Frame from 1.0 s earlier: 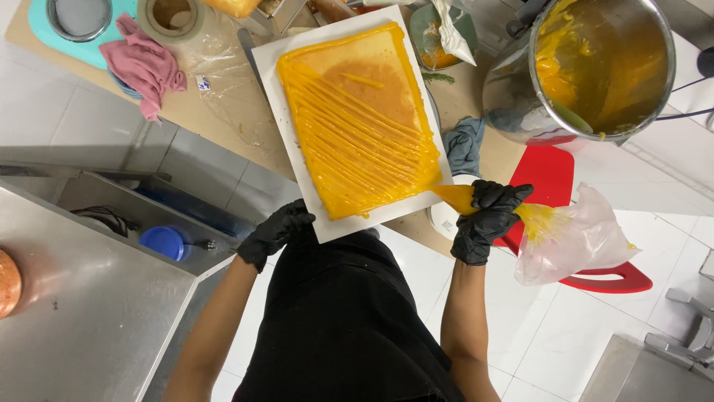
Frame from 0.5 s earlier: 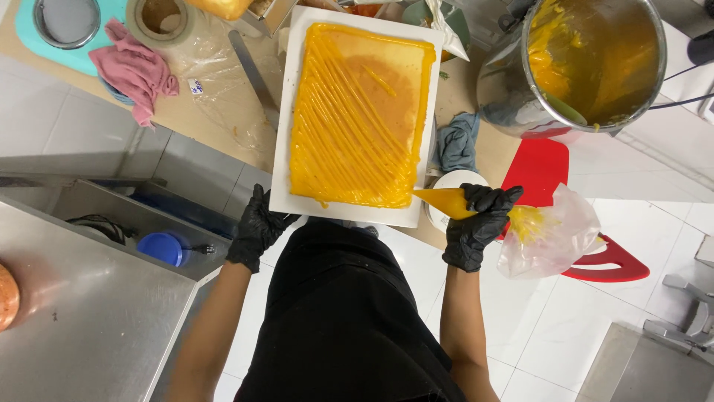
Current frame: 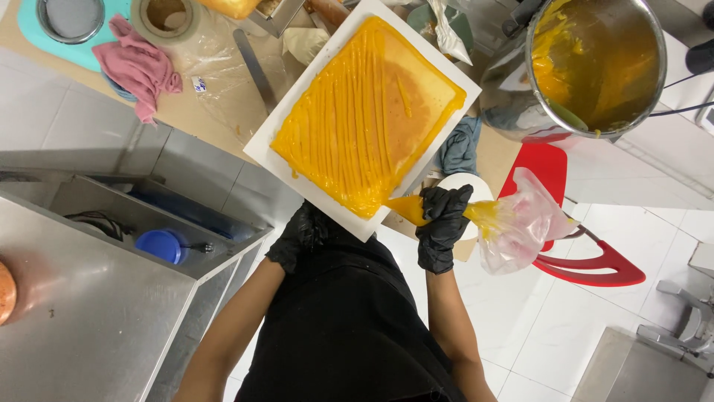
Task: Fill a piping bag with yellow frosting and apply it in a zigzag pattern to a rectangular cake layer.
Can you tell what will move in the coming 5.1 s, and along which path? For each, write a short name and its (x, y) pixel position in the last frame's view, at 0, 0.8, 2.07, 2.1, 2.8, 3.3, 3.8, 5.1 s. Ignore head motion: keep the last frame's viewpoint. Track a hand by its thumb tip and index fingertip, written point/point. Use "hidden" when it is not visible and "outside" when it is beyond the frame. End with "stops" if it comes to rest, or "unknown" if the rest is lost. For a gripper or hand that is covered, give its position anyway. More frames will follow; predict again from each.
rectangular yellow-frosted cake on white board: (366, 118) (375, 129) (388, 115) (388, 116) (389, 116) (391, 129) (389, 127) (386, 132)
clear piping bag of yellow frosting: (482, 216) (508, 157) (506, 135) (506, 136) (479, 149) (563, 104) (515, 147) (559, 110)
left hand: (311, 195)/(329, 192) (282, 177)/(317, 187) (285, 171)/(314, 165) (286, 172)/(313, 166) (282, 174)/(313, 171) (275, 180)/(308, 176) (280, 180)/(309, 172) (275, 181)/(302, 171)
right hand: (472, 191)/(447, 212) (508, 138)/(472, 148) (483, 111)/(460, 103) (483, 113)/(459, 115) (457, 118)/(433, 150) (539, 76)/(549, 52) (500, 121)/(476, 140) (538, 76)/(524, 68)

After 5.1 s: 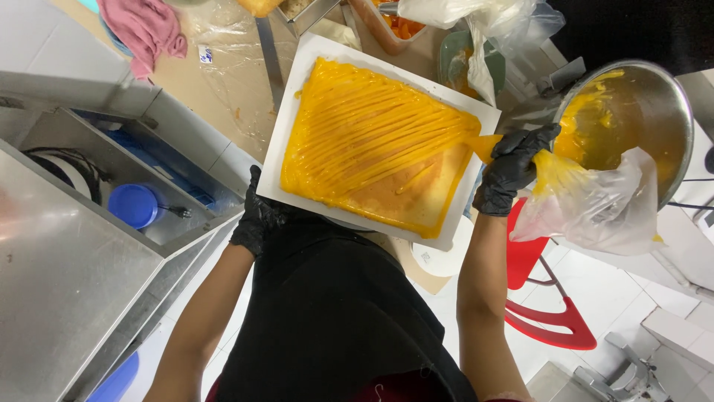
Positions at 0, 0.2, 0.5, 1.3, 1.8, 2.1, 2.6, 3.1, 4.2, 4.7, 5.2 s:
clear piping bag of yellow frosting: (556, 174) (529, 186) (452, 209) (559, 171) (501, 208) (482, 229) (632, 278) (484, 210) (506, 207) (526, 206) (515, 204)
left hand: (253, 168)/(284, 163) (254, 168)/(285, 164) (257, 167)/(288, 165) (251, 166)/(285, 164) (258, 166)/(290, 165) (262, 166)/(293, 166) (269, 170)/(294, 167) (310, 197)/(314, 190) (287, 181)/(298, 179) (284, 178)/(298, 176) (293, 190)/(300, 186)
right hand: (545, 134)/(534, 121) (514, 150)/(487, 157) (432, 175)/(408, 199) (544, 130)/(536, 118) (487, 179)/(463, 181) (473, 197)/(444, 215) (654, 266)/(655, 233) (457, 190)/(431, 205) (466, 191)/(455, 203) (497, 184)/(477, 194) (496, 194)/(471, 194)

